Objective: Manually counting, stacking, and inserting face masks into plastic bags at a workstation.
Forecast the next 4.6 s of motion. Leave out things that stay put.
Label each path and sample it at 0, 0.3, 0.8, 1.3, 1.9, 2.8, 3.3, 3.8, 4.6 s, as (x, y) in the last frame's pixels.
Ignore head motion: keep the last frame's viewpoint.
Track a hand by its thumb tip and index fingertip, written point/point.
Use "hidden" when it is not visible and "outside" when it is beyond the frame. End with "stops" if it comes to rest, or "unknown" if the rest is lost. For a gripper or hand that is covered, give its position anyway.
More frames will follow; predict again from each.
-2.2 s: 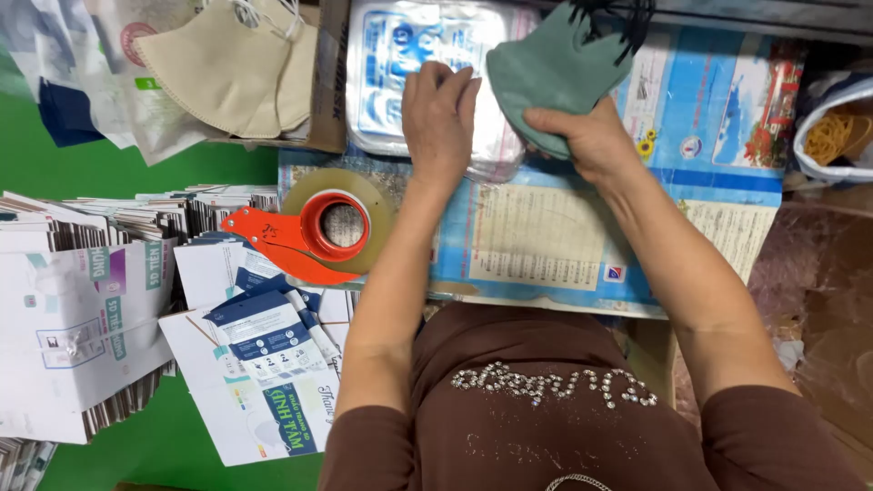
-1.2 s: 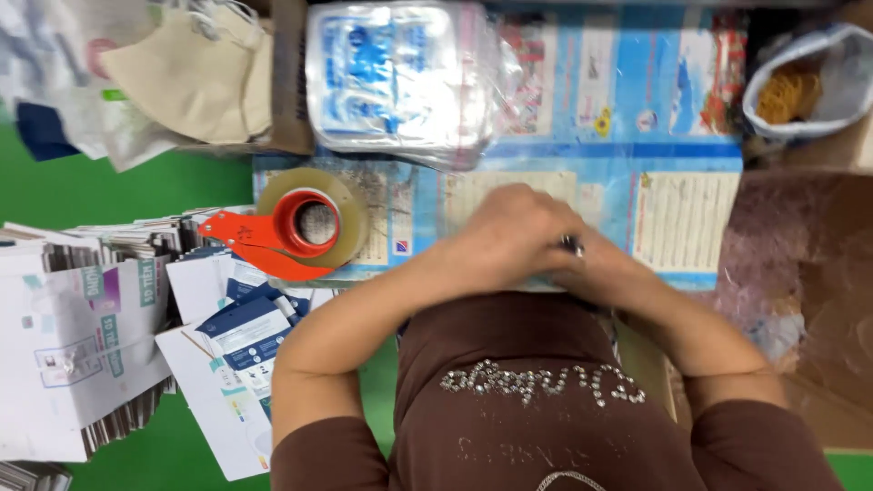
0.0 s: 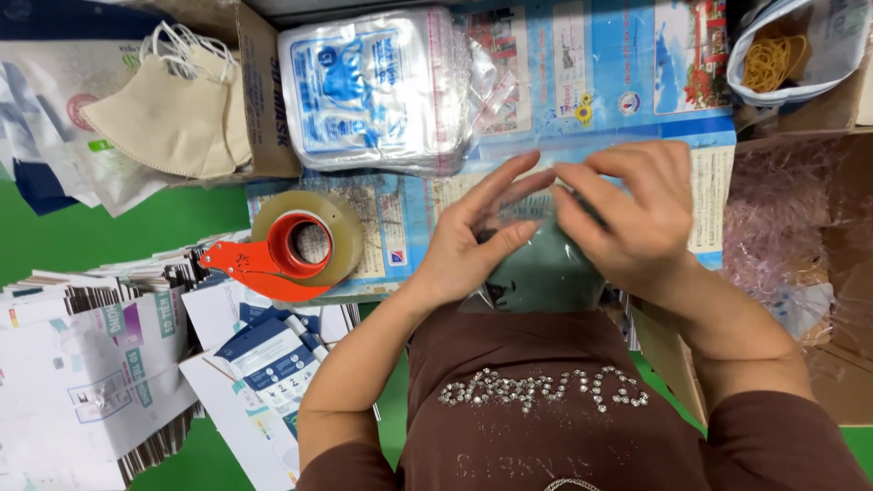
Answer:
stack of green face masks: (546, 266) (551, 275) (552, 255) (597, 281) (558, 295) (223, 37) outside hidden hidden
clear plastic bag: (539, 252) (546, 258) (554, 239) (595, 262) (556, 292) (226, 36) outside hidden hidden
left hand: (531, 227)/(528, 155) (537, 245)/(530, 160) (533, 227)/(551, 177) (566, 224)/(588, 192) (481, 262)/(498, 267) (446, 278)/(458, 246) unknown
right hand: (567, 183)/(570, 161) (542, 170)/(545, 146) (762, 256)/(770, 254) (668, 256)/(662, 208) (634, 268)/(626, 263) unknown

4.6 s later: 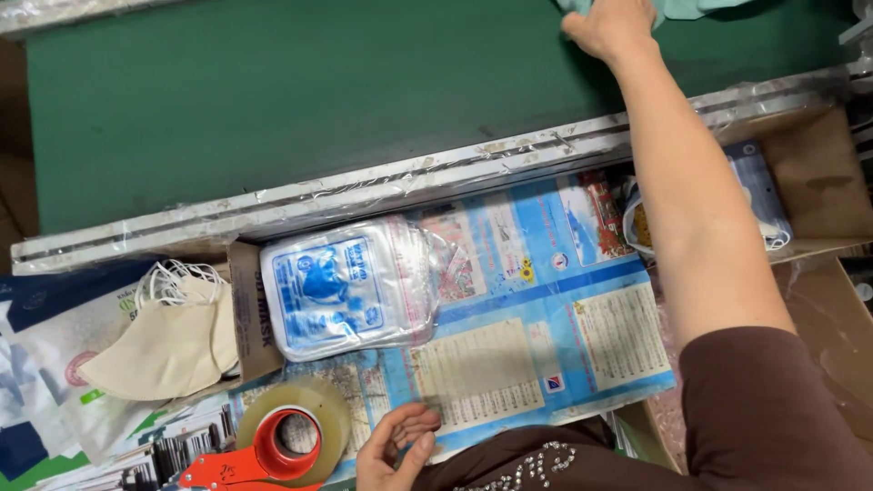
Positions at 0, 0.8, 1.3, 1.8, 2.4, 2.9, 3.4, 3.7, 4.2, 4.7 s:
stack of green face masks: (600, 8) (470, 377) (478, 375) (493, 427) (489, 414) (492, 365) (422, 287) (418, 287) (438, 313) (464, 345)
clear plastic bag: hidden hidden hidden hidden hidden hidden hidden (326, 317) (313, 315) (356, 395)
left hand: (430, 435)/(423, 405) (484, 420)/(432, 343) (473, 419)/(471, 391) (480, 430)/(475, 392) (479, 428)/(478, 395) (416, 369)/(419, 350) (353, 303)/(350, 303) (347, 302)/(343, 298) (359, 345)/(358, 341) (412, 378)/(409, 369)
right hand: (578, 27)/outside (485, 405)/(479, 351) (502, 410)/(498, 359) (490, 413)/(480, 363) (488, 402)/(476, 368) (474, 357)/(464, 325) (408, 320)/(411, 291) (404, 317)/(411, 286) (428, 339)/(426, 321) (448, 390)/(442, 360)

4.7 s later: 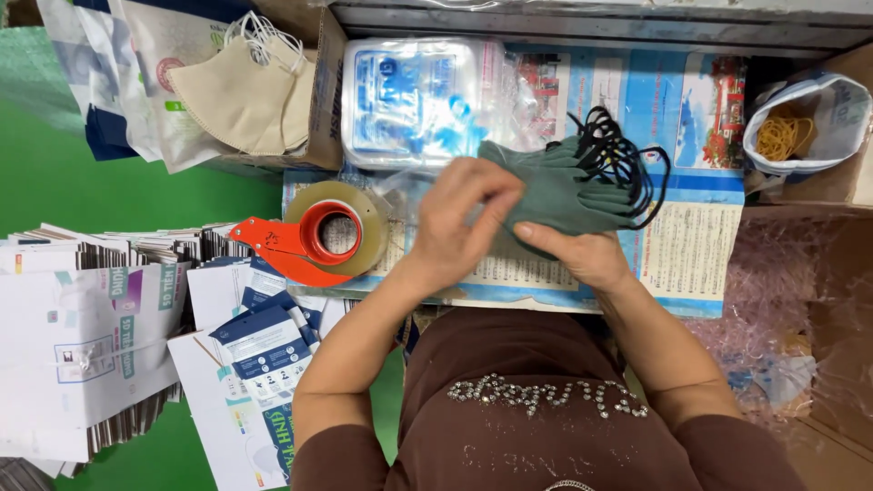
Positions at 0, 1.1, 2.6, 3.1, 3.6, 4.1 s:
stack of green face masks: (562, 188) (549, 230) (585, 261) (592, 269) (634, 266) (622, 318)
clear plastic bag: (443, 191) (541, 232) (583, 246) (583, 256) (634, 254) (620, 313)
left hand: (511, 196)/(512, 184) (548, 268)/(544, 225) (563, 242)/(566, 186) (553, 245)/(552, 177) (586, 216)/(603, 199) (527, 267)/(545, 267)
right hand: (527, 227)/(533, 194) (562, 279)/(557, 259) (605, 201)/(613, 183) (621, 175)/(626, 158) (750, 316)/(763, 318) (648, 282)/(640, 271)

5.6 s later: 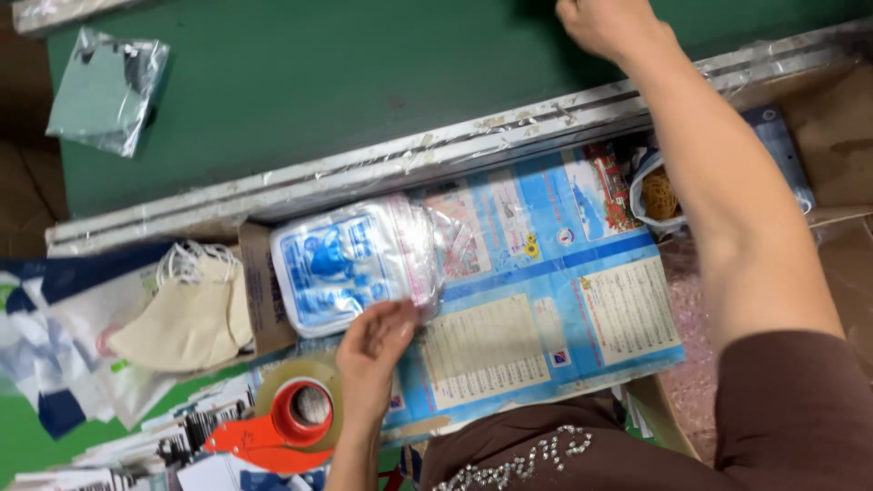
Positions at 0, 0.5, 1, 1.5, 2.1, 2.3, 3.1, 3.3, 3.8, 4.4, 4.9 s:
stack of green face masks: hidden (493, 353) (519, 382) (504, 389) (500, 364) (499, 370) (481, 425) (448, 265) (439, 274) (507, 392) (479, 400)
clear plastic bag: hidden hidden hidden hidden hidden hidden hidden hidden (313, 300) (429, 419) (484, 387)
left hand: (404, 328)/(390, 302) (487, 373)/(454, 316) (431, 420)/(465, 336) (489, 399)/(486, 357) (420, 366)/(493, 368) (496, 407)/(493, 382) (483, 400)/(485, 373) (372, 305)/(353, 289) (352, 299)/(349, 295) (459, 418)/(438, 362) (504, 398)/(496, 348)
right hand: (565, 3)/(569, 3) (513, 379)/(505, 295) (546, 385)/(539, 335) (519, 380)/(510, 340) (523, 404)/(513, 359) (512, 393)/(517, 344) (506, 393)/(485, 374) (444, 285)/(441, 270) (435, 304)/(430, 284) (501, 390)/(482, 369) (514, 381)/(513, 368)

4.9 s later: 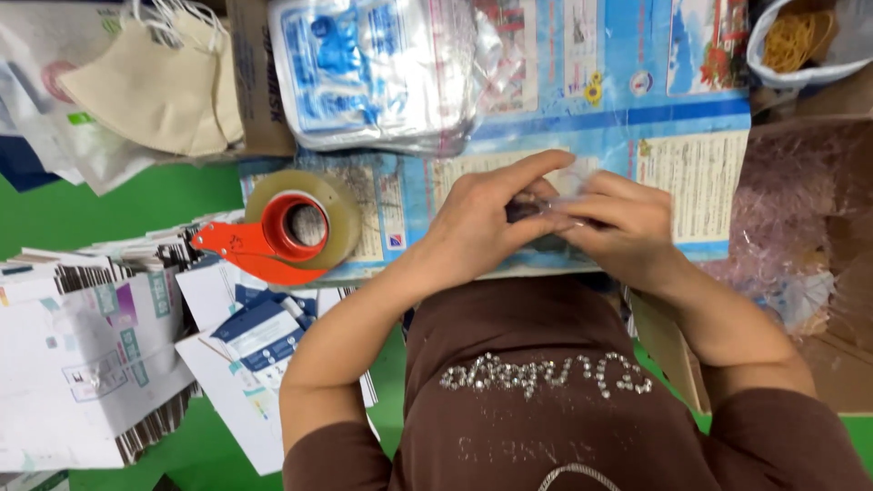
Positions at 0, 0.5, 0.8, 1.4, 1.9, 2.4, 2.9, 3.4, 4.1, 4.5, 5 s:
stack of green face masks: (539, 225) (551, 232) (551, 250) (551, 248) (596, 247) (586, 301) (588, 269) outside outside hidden hidden
clear plastic bag: (548, 211) (557, 219) (549, 231) (549, 226) (598, 230) (582, 300) (588, 267) outside outside hidden hidden
left hand: (563, 231)/(569, 170) (535, 226)/(526, 213) (542, 219)/(544, 160) (524, 219)/(519, 151) (553, 192)/(581, 163) (508, 243)/(531, 228) (505, 258)/(502, 247) (359, 15)/outside (554, 199)/(558, 191) (555, 204)/(560, 196) (550, 202)/(553, 183)
right hand: (559, 221)/(563, 207) (610, 206)/(615, 176) (590, 197)/(594, 181) (674, 129)/(687, 111) (779, 259)/(806, 234) (628, 243)/(620, 227) (627, 233)/(638, 211) (678, 31)/(680, 6) outside outside outside

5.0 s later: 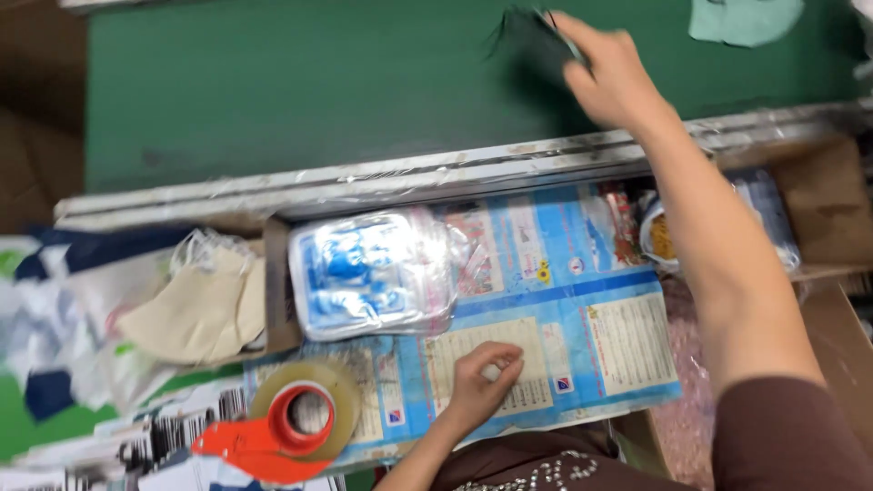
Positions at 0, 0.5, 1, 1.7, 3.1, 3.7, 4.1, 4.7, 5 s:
stack of green face masks: (546, 44) (472, 348) (487, 341) (504, 389) (462, 300) (508, 374) (482, 361) (482, 376) (493, 390)
clear plastic bag: hidden hidden hidden hidden (323, 289) (459, 370) (487, 347) (481, 359) (487, 381)
left hand: (517, 364)/(515, 349) (466, 366)/(451, 329) (387, 346)/(464, 349) (486, 401)/(490, 361) (385, 313)/(384, 312) (474, 397)/(469, 354) (496, 369)/(482, 312) (476, 356)/(478, 342) (483, 366)/(464, 307)
right hand: (573, 64)/(554, 19) (494, 382)/(489, 303) (506, 378)/(507, 343) (502, 373)/(493, 344) (450, 328)/(454, 309) (482, 402)/(470, 373) (490, 380)/(481, 362) (492, 347)/(491, 332) (472, 322)/(466, 303)

